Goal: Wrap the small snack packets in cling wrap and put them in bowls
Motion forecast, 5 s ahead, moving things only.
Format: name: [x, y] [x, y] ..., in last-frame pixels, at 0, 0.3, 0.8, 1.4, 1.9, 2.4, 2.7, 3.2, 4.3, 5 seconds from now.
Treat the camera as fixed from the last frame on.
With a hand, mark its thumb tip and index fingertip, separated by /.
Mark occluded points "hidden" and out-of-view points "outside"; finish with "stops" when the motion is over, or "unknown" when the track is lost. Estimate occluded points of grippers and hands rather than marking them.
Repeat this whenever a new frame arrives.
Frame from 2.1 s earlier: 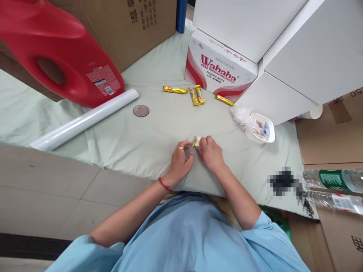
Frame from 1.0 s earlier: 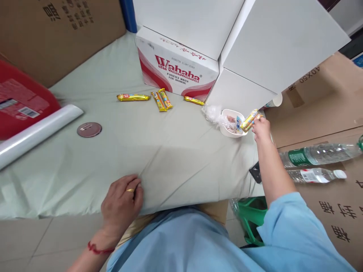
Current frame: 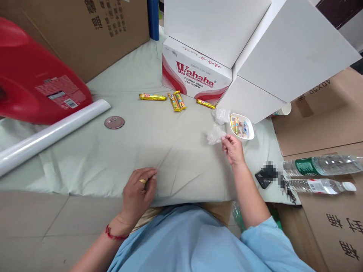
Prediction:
clear cling wrap sheet: [216, 135] [202, 145] [204, 153] [202, 151] [204, 145] [205, 157] [204, 148] [196, 156] [206, 151] [208, 151]
left hand: [155, 176]/[161, 173] [185, 143]/[184, 139] [193, 145]/[189, 145] [185, 136]/[181, 138] [180, 138]/[180, 138] [197, 150]/[197, 154] [183, 134]/[182, 142] [184, 133]/[188, 142] [193, 142]/[200, 142] [189, 149]/[189, 149]
right hand: [222, 136]/[223, 138] [209, 146]/[209, 147] [214, 148]/[214, 146] [214, 150]/[217, 147] [227, 156]/[227, 155] [222, 159]/[217, 157] [230, 163]/[230, 160] [225, 154]/[217, 160] [222, 143]/[222, 141] [236, 144]/[236, 145]

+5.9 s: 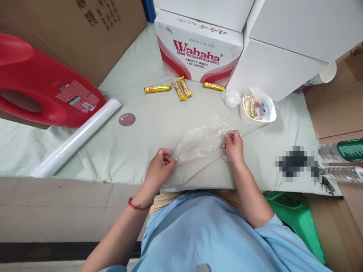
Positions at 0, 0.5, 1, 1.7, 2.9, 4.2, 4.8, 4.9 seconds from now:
clear cling wrap sheet: [201, 141] [223, 148] [210, 139] [200, 138] [202, 141] [199, 145] stops
clear cling wrap sheet: [257, 96] [257, 96] [257, 96] [257, 96] [257, 96] [261, 78] hidden hidden
left hand: [177, 158]/[170, 155] [231, 168]/[219, 142] [201, 144]/[201, 148] [182, 136]/[185, 134] [184, 139]/[182, 125] [184, 145]/[182, 130] stops
right hand: [225, 135]/[226, 135] [223, 137]/[222, 139] [221, 134]/[217, 134] [219, 132]/[217, 133] [225, 156]/[230, 143] [259, 79]/[258, 75] [210, 86]/[211, 87] [208, 86]/[211, 86]

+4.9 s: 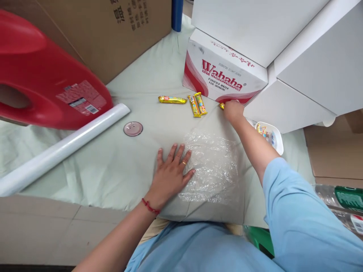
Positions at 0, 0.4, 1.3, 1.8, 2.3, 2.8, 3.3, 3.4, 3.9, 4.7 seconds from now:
yellow snack packet: [225, 107] [200, 99] [202, 158] [206, 159] [206, 161] [208, 161] [209, 170] [209, 170] [203, 169] [201, 174]
yellow snack packet: [194, 106] [193, 107] [205, 168] [210, 170] [208, 169] [208, 168] [211, 180] [211, 180] [205, 178] [205, 181]
yellow-orange snack packet: [201, 104] [199, 108] [191, 120] stops
left hand: [193, 170]/[192, 152] [192, 169]/[191, 152] [193, 169]/[190, 150] [193, 169]/[191, 153] [194, 170]/[190, 151] [193, 169]/[190, 150] [185, 180]/[185, 163] [182, 181]/[182, 163] [184, 178]/[184, 162] [184, 179]/[185, 162]
right hand: [223, 107]/[225, 108] [196, 106]/[201, 103] [206, 172]/[205, 160] [232, 124]/[233, 112] [207, 175]/[205, 160] [206, 173]/[206, 157] [227, 204]/[221, 201] [229, 203]/[225, 199] [204, 183]/[201, 167] [204, 183]/[199, 170]

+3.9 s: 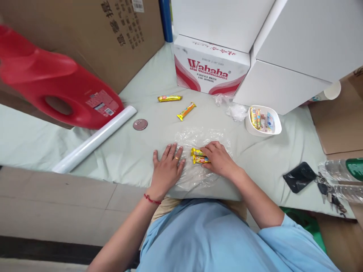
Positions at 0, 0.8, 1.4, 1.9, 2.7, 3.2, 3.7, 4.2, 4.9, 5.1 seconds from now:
clear cling wrap sheet: [202, 157] [202, 157] [202, 157] [197, 147] [203, 148] [203, 148] [197, 151] [194, 153] [207, 151] [210, 152]
yellow snack packet: [200, 153] [197, 155] [201, 151] [201, 151] [201, 151] [201, 151] [195, 149] [194, 149] [201, 148] [203, 148]
yellow snack packet: [202, 160] [201, 161] [203, 158] [203, 158] [203, 158] [203, 158] [195, 156] [194, 156] [201, 156] [206, 157]
left hand: [183, 160]/[183, 148] [183, 160]/[183, 148] [172, 166]/[182, 156] [181, 171]/[184, 163] [175, 148]/[171, 141] [184, 145]/[173, 128] [174, 149]/[179, 146] [170, 150]/[166, 158] [201, 159]/[206, 152] [202, 164]/[208, 156]
right hand: [202, 165]/[198, 151] [201, 164]/[196, 153] [221, 178]/[215, 176] [216, 145]/[214, 146] [209, 135]/[206, 126] [196, 132]/[194, 132] [208, 164]/[196, 158] [207, 163]/[194, 158] [209, 163]/[200, 159] [225, 148]/[224, 143]

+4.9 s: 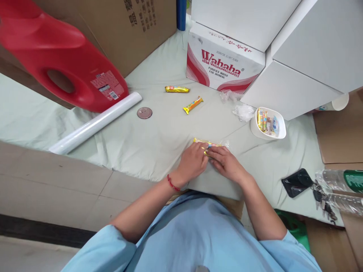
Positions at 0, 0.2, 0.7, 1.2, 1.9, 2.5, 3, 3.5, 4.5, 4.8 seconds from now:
clear cling wrap sheet: [211, 147] [214, 149] [212, 149] [200, 143] [198, 140] [205, 154] [283, 121] [267, 121] [270, 120] [270, 120]
yellow snack packet: [207, 144] [208, 144] [208, 144] [198, 141] [198, 138] [210, 153] [287, 121] [268, 121] [272, 120] [272, 120]
yellow snack packet: [207, 152] [211, 154] [210, 153] [199, 147] [196, 144] [202, 153] [279, 120] [264, 121] [268, 120] [268, 120]
clear cling wrap sheet: [229, 97] [229, 97] [229, 97] [229, 97] [229, 97] [229, 97] [229, 97] [229, 97] [222, 99] [212, 142]
left hand: [204, 155]/[210, 148] [205, 160]/[212, 153] [205, 160]/[213, 153] [202, 164]/[211, 153] [187, 153]/[185, 144] [208, 157]/[206, 149] [175, 160]/[178, 154] [178, 163]/[185, 157] [177, 163]/[184, 159] [179, 152]/[181, 147]
right hand: [213, 160]/[204, 154] [230, 146]/[228, 142] [226, 147]/[228, 145] [206, 141]/[202, 144] [204, 147]/[200, 141] [207, 154]/[206, 145] [282, 117]/[285, 113] [270, 118]/[268, 117] [228, 98]/[227, 99] [222, 142]/[225, 140]

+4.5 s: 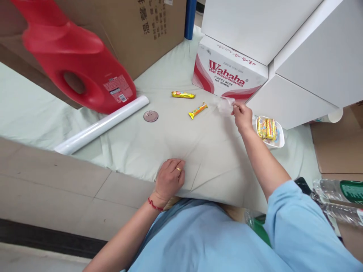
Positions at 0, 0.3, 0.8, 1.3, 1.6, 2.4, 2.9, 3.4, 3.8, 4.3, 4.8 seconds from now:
clear cling wrap sheet: [226, 107] [216, 148] [211, 159] [209, 156] [207, 156] [214, 164] [209, 154] [213, 156] stops
left hand: [181, 168]/[188, 164] [185, 156]/[185, 152] [201, 159]/[199, 161] [200, 166]/[194, 166] [181, 148]/[184, 150] [196, 153]/[197, 163] [181, 148]/[183, 153] [183, 152]/[185, 144] [192, 151]/[191, 153] [196, 142]/[193, 146] [190, 131]/[188, 134]
right hand: [232, 106]/[231, 106] [226, 149]/[228, 146] [222, 160]/[225, 160] [217, 160]/[218, 160] [222, 162]/[220, 160] [245, 163]/[236, 157] [243, 158]/[244, 161] [243, 161]/[242, 160] [244, 165]/[241, 164] [247, 163]/[248, 161] [250, 164]/[251, 162]

